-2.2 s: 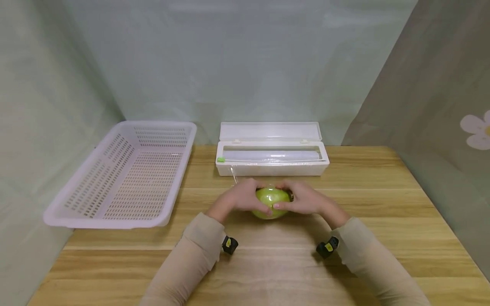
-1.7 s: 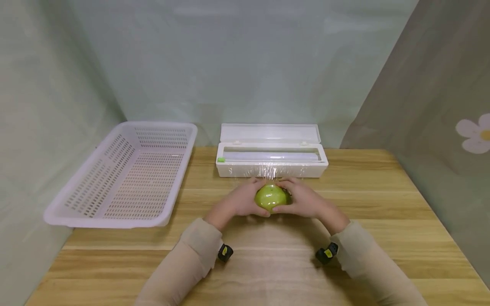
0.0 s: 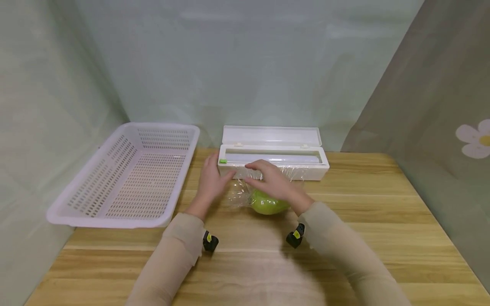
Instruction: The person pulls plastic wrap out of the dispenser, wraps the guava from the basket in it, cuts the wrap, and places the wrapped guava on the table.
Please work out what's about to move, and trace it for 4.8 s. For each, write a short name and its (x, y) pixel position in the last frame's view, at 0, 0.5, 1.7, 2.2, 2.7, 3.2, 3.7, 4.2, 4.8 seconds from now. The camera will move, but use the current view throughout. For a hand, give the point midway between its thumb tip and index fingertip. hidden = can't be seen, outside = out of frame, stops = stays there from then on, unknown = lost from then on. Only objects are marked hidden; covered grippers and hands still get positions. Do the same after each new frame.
small green cutter slider: (223, 162) (223, 162) (222, 161) (224, 162) (225, 161) (227, 161) (228, 161) (230, 161) (233, 162)
right hand: (236, 173) (222, 167) (215, 162) (217, 162) (219, 162) (221, 162) (222, 162) (223, 162) (227, 162)

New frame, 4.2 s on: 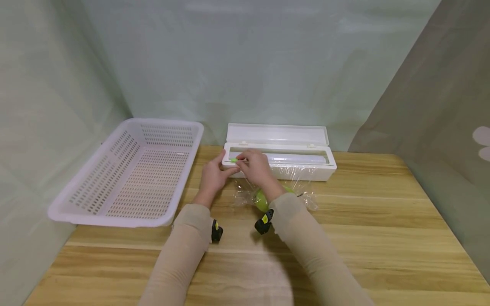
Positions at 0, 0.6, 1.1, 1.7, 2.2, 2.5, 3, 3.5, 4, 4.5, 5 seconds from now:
small green cutter slider: (234, 160) (237, 160) (239, 161) (239, 161) (240, 161) (240, 160) (242, 160) stops
right hand: (228, 161) (231, 161) (232, 160) (232, 160) (233, 160) (234, 160) (235, 160) stops

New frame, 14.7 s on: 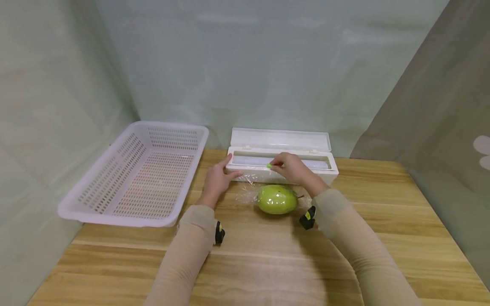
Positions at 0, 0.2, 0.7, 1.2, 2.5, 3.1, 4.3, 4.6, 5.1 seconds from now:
small green cutter slider: (269, 166) (270, 166) (271, 166) (272, 166) (276, 166) (277, 166) stops
right hand: (262, 168) (263, 168) (264, 168) (266, 168) (269, 168) (270, 168) stops

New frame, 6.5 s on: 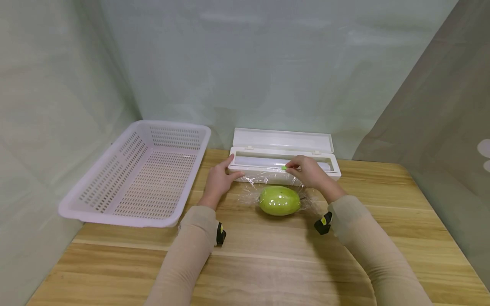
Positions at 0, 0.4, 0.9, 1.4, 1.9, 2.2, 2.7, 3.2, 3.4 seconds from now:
small green cutter slider: (284, 168) (285, 168) (285, 168) (287, 168) (288, 168) (290, 168) (292, 169) stops
right hand: (278, 170) (279, 170) (280, 170) (281, 170) (282, 170) (284, 171) (286, 171) stops

